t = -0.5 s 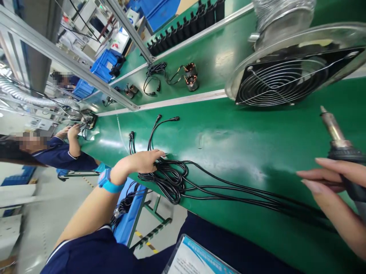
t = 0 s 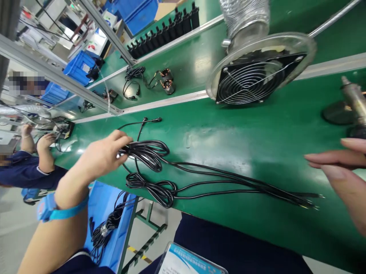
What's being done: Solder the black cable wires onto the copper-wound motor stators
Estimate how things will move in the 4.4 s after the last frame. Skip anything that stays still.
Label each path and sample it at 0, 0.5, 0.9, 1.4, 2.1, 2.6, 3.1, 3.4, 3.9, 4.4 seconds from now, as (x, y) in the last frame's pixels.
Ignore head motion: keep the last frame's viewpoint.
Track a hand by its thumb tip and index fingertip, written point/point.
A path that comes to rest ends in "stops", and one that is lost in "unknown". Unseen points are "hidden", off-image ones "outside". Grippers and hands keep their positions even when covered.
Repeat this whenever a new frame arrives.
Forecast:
soldering iron: outside outside outside (315, 166) (285, 165) (284, 163) (296, 159) (294, 163) outside outside
bundled black power cable: (146, 152) (153, 141) stops
copper-wound motor stator: (340, 113) (340, 113) (344, 109) (258, 155) (256, 156) (254, 156) (264, 154) (265, 155) (282, 152) (282, 151)
thin silver solder wire: (109, 103) (179, 126) (174, 128) (159, 126) (181, 116) (174, 125) (179, 126) (177, 123) (191, 126) (189, 125)
left hand: (127, 153)/(133, 143) (212, 169)/(215, 163) (235, 159)/(229, 166) (227, 140)/(226, 143) (262, 129)/(259, 133) (253, 143)/(246, 145) (242, 167)/(239, 170) (257, 161)/(255, 168) (248, 173)/(247, 173) (262, 174)/(246, 171)

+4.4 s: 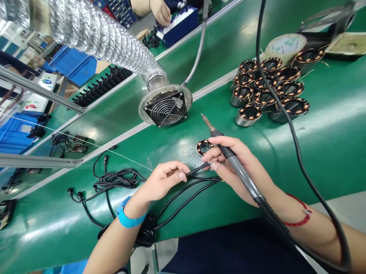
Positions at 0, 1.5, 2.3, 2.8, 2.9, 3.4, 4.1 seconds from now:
soldering iron: (234, 162) (241, 160) (236, 166) (234, 168) (233, 168) (234, 167) (221, 156)
thin silver solder wire: (129, 159) (132, 159) stops
left hand: (190, 174)/(188, 175) (187, 153)/(186, 156) stops
right hand: (210, 162)/(208, 143) (219, 157)/(213, 146) (219, 163)/(213, 160) (216, 165)/(209, 156) (216, 165)/(209, 157) (219, 165)/(211, 159) (199, 152)/(191, 135)

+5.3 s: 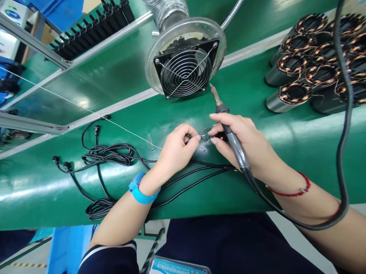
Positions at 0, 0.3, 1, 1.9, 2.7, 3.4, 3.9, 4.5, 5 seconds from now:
soldering iron: (233, 139) (225, 131) (284, 183) (276, 173) (236, 142) (235, 143) (234, 136) (286, 174) (240, 145)
thin silver solder wire: (132, 133) (132, 134) (136, 136) (138, 137) (133, 138) (136, 126) (133, 131) (140, 135) (138, 136)
left hand: (199, 137)/(197, 141) (199, 136)/(197, 140) (201, 142)/(198, 145) (201, 141)/(199, 145) (201, 140)/(201, 144) (197, 141)/(203, 145) (197, 140)/(199, 142) (205, 147)/(205, 148) (204, 146)/(204, 147)
right hand: (214, 139)/(206, 118) (214, 131)/(205, 112) (248, 168)/(255, 165) (240, 162)/(247, 156) (217, 141)/(211, 121) (219, 141)/(207, 123) (216, 134)/(206, 115) (249, 163)/(252, 150) (221, 138)/(208, 125)

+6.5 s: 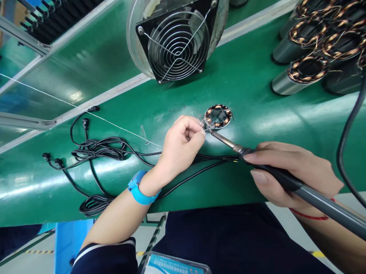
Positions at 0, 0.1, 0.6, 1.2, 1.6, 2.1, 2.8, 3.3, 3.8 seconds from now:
soldering iron: (283, 177) (283, 175) (280, 141) (228, 124) (235, 129) (235, 126) (258, 109) (236, 129) (268, 109)
bundled black power cable: (101, 149) (101, 149) (100, 150) (96, 152) (97, 154) (90, 160) (78, 155) (77, 167) (77, 167)
copper-wound motor stator: (218, 117) (218, 117) (218, 117) (213, 120) (216, 128) (218, 130) (143, 98) stops
thin silver solder wire: (129, 132) (129, 132) (128, 131) (117, 129) (108, 131) (99, 128) (42, 100) (79, 101) (80, 103)
left hand: (200, 135)/(200, 136) (200, 135)/(201, 136) (202, 133)/(201, 135) (199, 135)/(195, 132) (205, 130)/(194, 131) (202, 130)/(204, 134) (114, 87)/(127, 85) (212, 133)/(208, 134) (191, 134)/(189, 140)
right hand: (248, 164)/(245, 162) (248, 164)/(243, 160) (234, 130)/(220, 110) (216, 129)/(200, 107) (214, 135)/(206, 109) (215, 128)/(207, 107) (229, 114)/(229, 90) (219, 126)/(209, 110) (255, 100)/(241, 83)

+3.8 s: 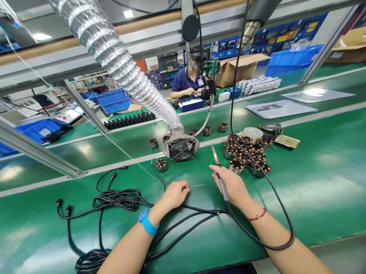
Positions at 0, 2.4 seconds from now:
soldering iron: (221, 179) (197, 177)
thin silver solder wire: (137, 164) (140, 153)
left hand: (188, 190)/(187, 193) (189, 179)/(181, 186)
right hand: (214, 174)/(208, 167) (193, 192)/(187, 177)

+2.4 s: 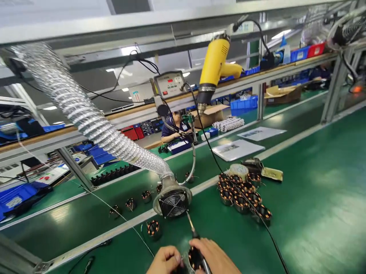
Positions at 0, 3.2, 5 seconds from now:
soldering iron: (197, 244) (214, 234) (259, 197)
copper-wound motor stator: (196, 259) hidden (212, 240)
laminated sheet with green photos: (261, 133) (263, 134) (279, 137)
laminated instruction sheet: (237, 149) (237, 149) (202, 164)
left hand: (186, 252)/(179, 266) (244, 129)/(243, 129) (187, 158)/(183, 158)
right hand: (197, 273)/(186, 246) (213, 236)/(211, 233) (247, 186)/(243, 180)

